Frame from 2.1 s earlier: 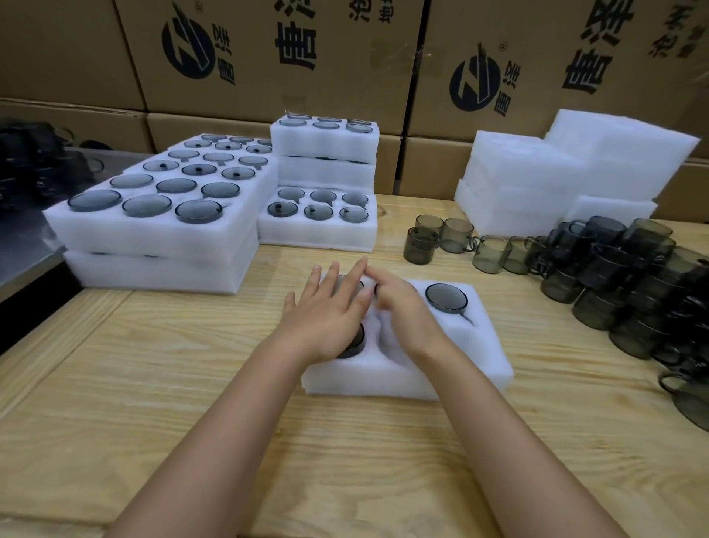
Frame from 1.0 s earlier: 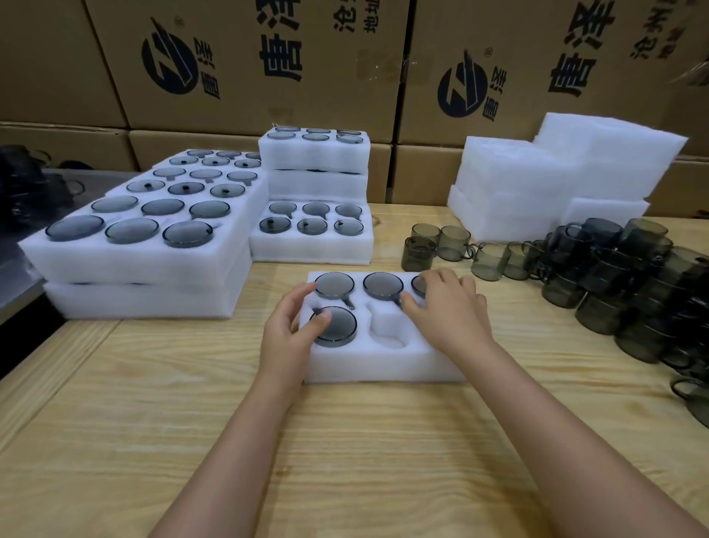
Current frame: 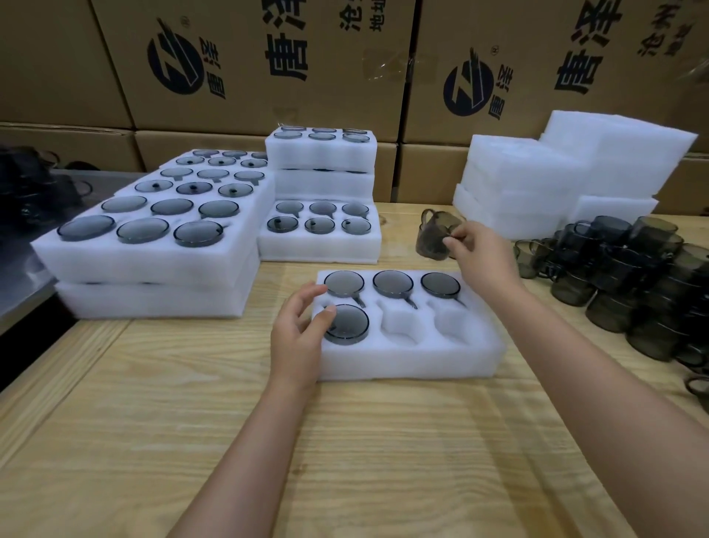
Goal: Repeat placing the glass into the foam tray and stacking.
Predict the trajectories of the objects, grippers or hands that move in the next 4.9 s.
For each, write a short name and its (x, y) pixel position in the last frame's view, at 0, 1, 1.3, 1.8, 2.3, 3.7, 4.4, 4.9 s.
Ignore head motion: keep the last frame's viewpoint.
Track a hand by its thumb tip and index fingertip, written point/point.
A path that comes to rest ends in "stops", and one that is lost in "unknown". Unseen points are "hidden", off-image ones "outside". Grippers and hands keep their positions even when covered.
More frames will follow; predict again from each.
white foam tray: (405, 325) (407, 327) (407, 327) (407, 327) (407, 327) (391, 305) stops
smoky glass mug: (436, 235) (403, 312) (404, 315) (408, 317) (410, 321) (393, 302) stops
smoky glass mug: (499, 260) (499, 260) (499, 260) (499, 260) (499, 260) (498, 258) (501, 310) (508, 297)
left hand: (332, 308)/(332, 287) (390, 330)/(382, 294) (389, 328)/(386, 303) (395, 322)/(383, 306) (415, 266)/(382, 245) (410, 314)/(385, 285) (406, 316)/(386, 294) (442, 338)/(428, 294)
right hand: (448, 234)/(449, 237) (411, 323)/(410, 318) (409, 330)/(411, 327) (409, 324)/(412, 311) (414, 263)/(419, 244) (502, 266)/(506, 239) (496, 310)/(504, 318) (494, 302)/(506, 313)

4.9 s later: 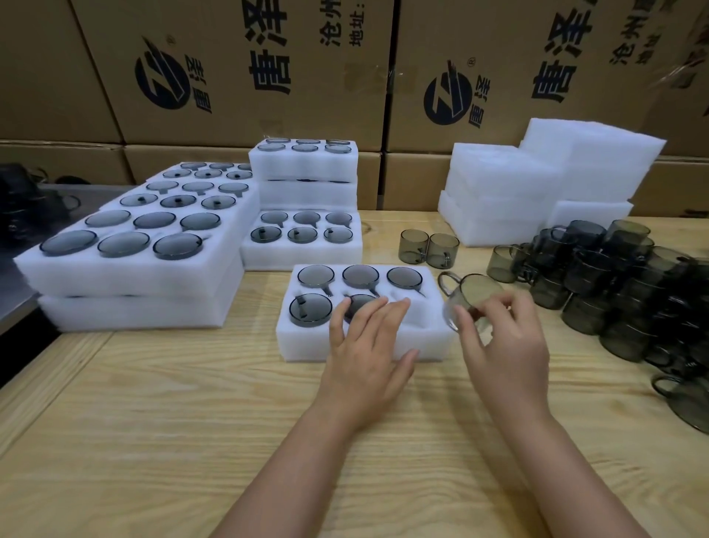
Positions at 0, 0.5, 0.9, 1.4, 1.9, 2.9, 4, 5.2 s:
white foam tray: (366, 313) (362, 314) (362, 314) (362, 314) (362, 314) (362, 314) (359, 301) (310, 209)
smoky glass mug: (472, 303) (412, 323) (439, 314) (421, 299) (415, 306) (413, 312) (340, 203) (340, 203)
left hand: (412, 343)/(399, 301) (418, 346)/(391, 309) (419, 348)/(380, 303) (404, 340)/(378, 321) (402, 338)/(379, 321) (447, 328)/(401, 265) (277, 301)/(286, 320) (284, 297)/(302, 312)
right hand: (461, 308)/(473, 318) (390, 337)/(416, 292) (414, 329)/(448, 285) (407, 305)/(426, 275) (401, 318)/(417, 286) (395, 283)/(407, 261) (428, 300)/(426, 272) (355, 199)/(362, 195)

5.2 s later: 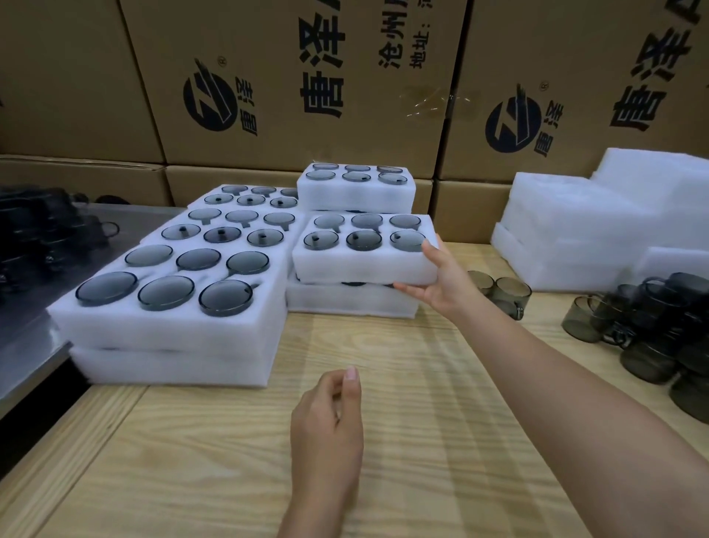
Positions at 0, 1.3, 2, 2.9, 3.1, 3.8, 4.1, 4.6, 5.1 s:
white foam tray: (576, 211) (576, 211) (573, 183) (471, 426) (471, 425) (481, 430) stops
smoky glass mug: (477, 287) (477, 287) (477, 287) (477, 287) (477, 287) (470, 297) (461, 301) (413, 362) (404, 376)
left hand: (348, 369)/(364, 382) (355, 381)/(366, 386) (354, 381)/(365, 384) (387, 394)/(376, 358) (383, 402)/(375, 360) (380, 398)/(381, 364) (380, 398)/(381, 364) (381, 399)/(384, 368) (379, 391)/(392, 360)
right hand: (418, 240)/(422, 233) (536, 226)/(568, 183) (575, 214)/(586, 205) (602, 503)/(580, 479) (627, 386)/(607, 372) (470, 292)/(473, 293) (458, 293)/(461, 298) (413, 359)/(397, 313) (402, 384)/(378, 358)

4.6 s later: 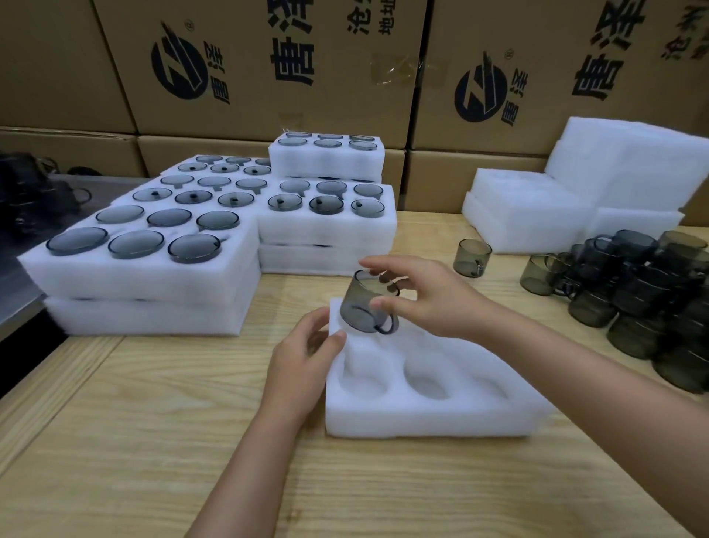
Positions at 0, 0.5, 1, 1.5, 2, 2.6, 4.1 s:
white foam tray: (432, 369) (432, 369) (433, 367) (431, 365) (430, 365) (423, 377) (418, 372)
smoky glass mug: (369, 302) (363, 318) stops
smoky glass mug: (472, 258) (472, 258) (472, 258) (473, 263) (453, 257) (437, 318) (425, 324)
left hand: (341, 337)/(345, 311) (341, 332)/(350, 301) (341, 332)/(353, 305) (340, 332)/(354, 305) (341, 331)/(356, 306) (335, 336)/(344, 302) (460, 284)/(463, 299)
right hand: (369, 299)/(356, 259) (361, 324)/(341, 304) (428, 255)/(432, 228) (463, 261)/(476, 274) (448, 248)/(464, 252) (421, 307)/(428, 270) (405, 316)/(404, 288)

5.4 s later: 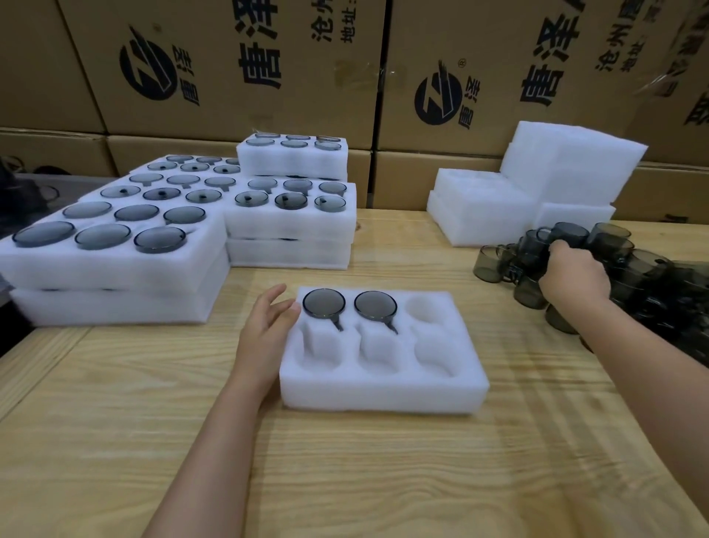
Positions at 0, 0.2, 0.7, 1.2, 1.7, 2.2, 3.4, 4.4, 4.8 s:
smoky glass mug: (565, 273) (539, 281) (409, 295) (423, 309) (431, 295) (432, 296) (424, 307) (435, 310) (435, 310)
left hand: (303, 303)/(291, 283) (299, 307)/(292, 284) (299, 301)/(304, 284) (433, 333)/(424, 276) (431, 313)/(428, 269) (418, 300)/(419, 255) (439, 286)/(419, 269) (309, 311)/(303, 290) (310, 311)/(305, 290)
right hand: (559, 277)/(562, 259) (550, 274)/(548, 251) (431, 311)/(419, 288) (414, 317)/(420, 294) (461, 299)/(454, 270) (459, 303)/(451, 281) (398, 313)/(396, 270) (615, 379)/(661, 379) (612, 381)/(644, 373)

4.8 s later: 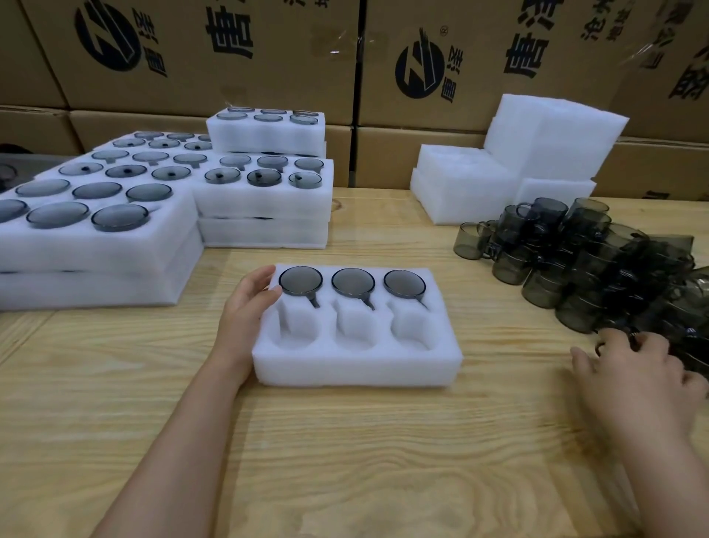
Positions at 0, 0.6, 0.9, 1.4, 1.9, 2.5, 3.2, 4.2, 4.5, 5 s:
smoky glass mug: (637, 364) (591, 352) stops
smoky glass mug: hidden hidden hidden (635, 340) (612, 291) (315, 286) (301, 315) (302, 323) stops
left hand: (282, 289)/(277, 268) (285, 291)/(281, 267) (285, 292)/(282, 268) (281, 291)/(279, 267) (287, 289)/(281, 265) (309, 311)/(307, 263) (262, 265)/(301, 267) (312, 269)/(318, 251) (295, 274)/(292, 254) (290, 298)/(289, 260)
right hand: (581, 352)/(613, 344) (561, 334)/(571, 328) (612, 315)/(665, 286) (640, 343)/(625, 321) (649, 272)/(640, 245) (334, 268)/(330, 241) (282, 320)/(306, 272) (289, 322)/(295, 256) (317, 277)/(322, 261) (547, 343)/(568, 330)

